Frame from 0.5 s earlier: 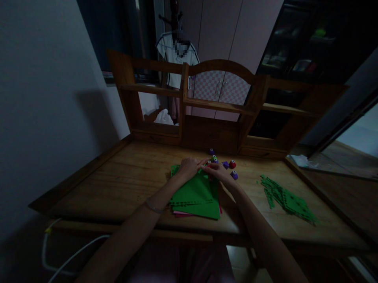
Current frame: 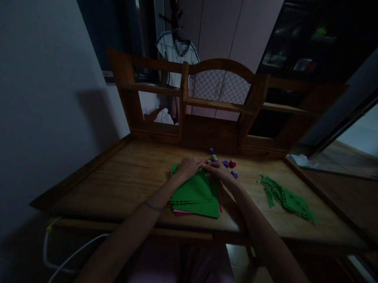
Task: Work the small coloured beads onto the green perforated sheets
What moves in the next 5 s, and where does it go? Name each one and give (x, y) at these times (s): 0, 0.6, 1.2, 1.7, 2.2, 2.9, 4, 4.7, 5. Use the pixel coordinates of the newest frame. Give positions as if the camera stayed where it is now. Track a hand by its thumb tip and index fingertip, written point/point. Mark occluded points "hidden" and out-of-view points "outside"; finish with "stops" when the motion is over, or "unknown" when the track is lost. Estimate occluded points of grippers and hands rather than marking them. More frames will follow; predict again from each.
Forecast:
green perforated paper sheet: (191, 185) (191, 185) (191, 183) (189, 180) (192, 177) stops
small red craft punch: (209, 165) (211, 166) (220, 160) (214, 164) stops
left hand: (207, 162)/(202, 165) (208, 162)/(201, 166) (207, 159)/(200, 163) (203, 155)/(199, 158) (203, 160)/(203, 156) (207, 162)/(205, 160) stops
right hand: (205, 166)/(207, 170) (208, 163)/(208, 168) (220, 153)/(216, 159) (214, 157)/(210, 162) unknown

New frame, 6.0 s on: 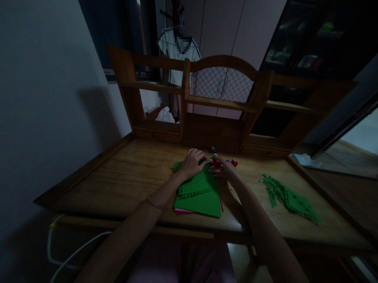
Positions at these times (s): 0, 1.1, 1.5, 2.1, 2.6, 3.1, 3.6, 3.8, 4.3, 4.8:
left hand: (209, 162)/(207, 161) (204, 155)/(202, 157) (204, 155)/(201, 158) (204, 155)/(201, 158) (204, 155)/(200, 159) (204, 155)/(201, 159) (207, 159)/(204, 159) (206, 159)/(204, 159) (205, 157)/(202, 160) (204, 156)/(200, 159)

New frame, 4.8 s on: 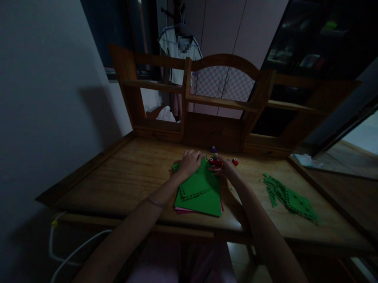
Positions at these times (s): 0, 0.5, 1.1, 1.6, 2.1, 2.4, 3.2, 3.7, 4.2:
right hand: (216, 156)/(212, 159) (216, 156)/(212, 159) (216, 156)/(212, 160) (213, 158)/(211, 164) (212, 159)/(211, 165) (212, 159)/(211, 165) (214, 158)/(214, 168) (214, 158)/(216, 169) (214, 157)/(218, 170)

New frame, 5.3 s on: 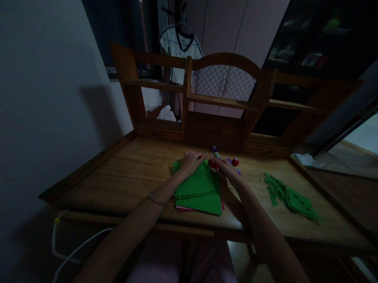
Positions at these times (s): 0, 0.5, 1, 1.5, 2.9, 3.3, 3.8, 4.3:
right hand: (214, 157)/(216, 168) (214, 157)/(216, 168) (214, 157)/(216, 169) (213, 158)/(215, 167) (209, 162)/(210, 168) (207, 167)/(209, 169) stops

